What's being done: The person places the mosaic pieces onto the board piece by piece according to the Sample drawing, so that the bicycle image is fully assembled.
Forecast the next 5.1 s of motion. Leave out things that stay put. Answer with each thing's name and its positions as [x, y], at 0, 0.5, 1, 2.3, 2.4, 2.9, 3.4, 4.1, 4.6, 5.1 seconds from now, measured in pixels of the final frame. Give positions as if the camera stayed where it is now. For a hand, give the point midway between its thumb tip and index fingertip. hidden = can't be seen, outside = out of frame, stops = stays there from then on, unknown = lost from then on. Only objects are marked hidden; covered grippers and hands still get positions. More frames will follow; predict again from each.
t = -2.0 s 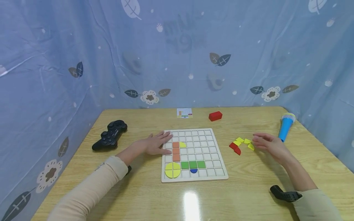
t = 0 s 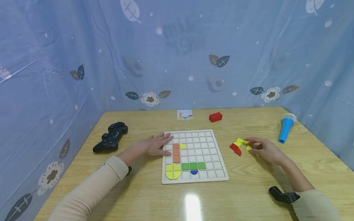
yellow quarter-circle mosaic piece: [249, 148] [250, 149] [251, 149] [230, 159] [228, 161] [222, 170] [221, 172] stops
right hand: [249, 146] [248, 147] [249, 148] [233, 157] [231, 159] [225, 168] [223, 171] [222, 168] [231, 163] [252, 149]

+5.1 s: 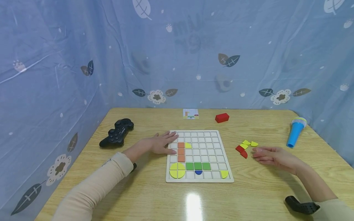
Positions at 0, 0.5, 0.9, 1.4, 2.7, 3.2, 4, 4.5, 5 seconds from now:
yellow quarter-circle mosaic piece: [254, 144] [254, 144] [254, 144] [252, 146] [247, 149] [232, 160] [219, 172] [217, 174] [216, 174]
right hand: [259, 152] [265, 141] [262, 138] [256, 143] [250, 148] [235, 160] [221, 172] [217, 169] [213, 167]

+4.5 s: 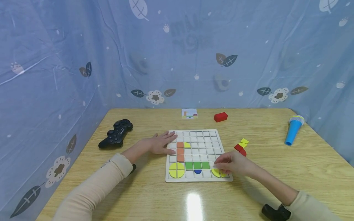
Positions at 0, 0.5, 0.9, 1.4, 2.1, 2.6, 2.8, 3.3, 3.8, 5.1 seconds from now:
right hand: [216, 168] [212, 166] [210, 164] [217, 159] [241, 150] [253, 144] [254, 140] [249, 139] [245, 139] [240, 139]

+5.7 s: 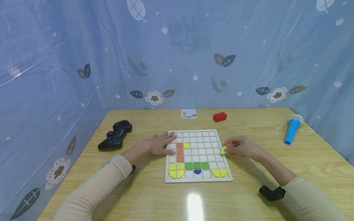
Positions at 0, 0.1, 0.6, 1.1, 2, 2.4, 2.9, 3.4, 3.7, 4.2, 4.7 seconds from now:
yellow quarter-circle mosaic piece: [223, 150] [222, 152] [215, 161] [215, 163] stops
right hand: [226, 150] [224, 152] [217, 160] [215, 159] [212, 160] [211, 161] [222, 147] [239, 134] [242, 137] [239, 143] [238, 143]

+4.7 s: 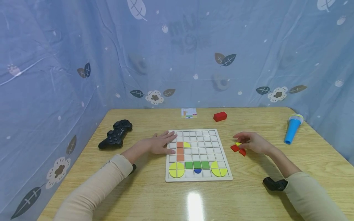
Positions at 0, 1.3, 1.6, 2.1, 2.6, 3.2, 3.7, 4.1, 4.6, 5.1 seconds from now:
yellow quarter-circle mosaic piece: [238, 144] [239, 143] [235, 146] [227, 156] [224, 163] stops
right hand: [238, 143] [242, 141] [237, 144] [228, 155] [224, 163] [223, 160] [232, 149] [243, 139] [243, 145] [242, 150]

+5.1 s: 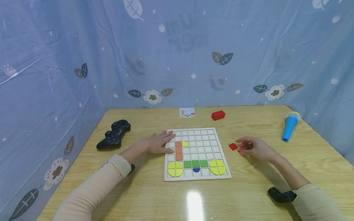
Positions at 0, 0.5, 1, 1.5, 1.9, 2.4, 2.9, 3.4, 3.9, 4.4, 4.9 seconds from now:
red quarter-circle mosaic piece: [241, 150] [239, 146] [234, 143] [225, 145] [220, 144] [216, 147] [212, 154] stops
right hand: [240, 148] [240, 148] [235, 145] [228, 146] [223, 145] [219, 147] [214, 152] [212, 147] [210, 148] [209, 149] [216, 139]

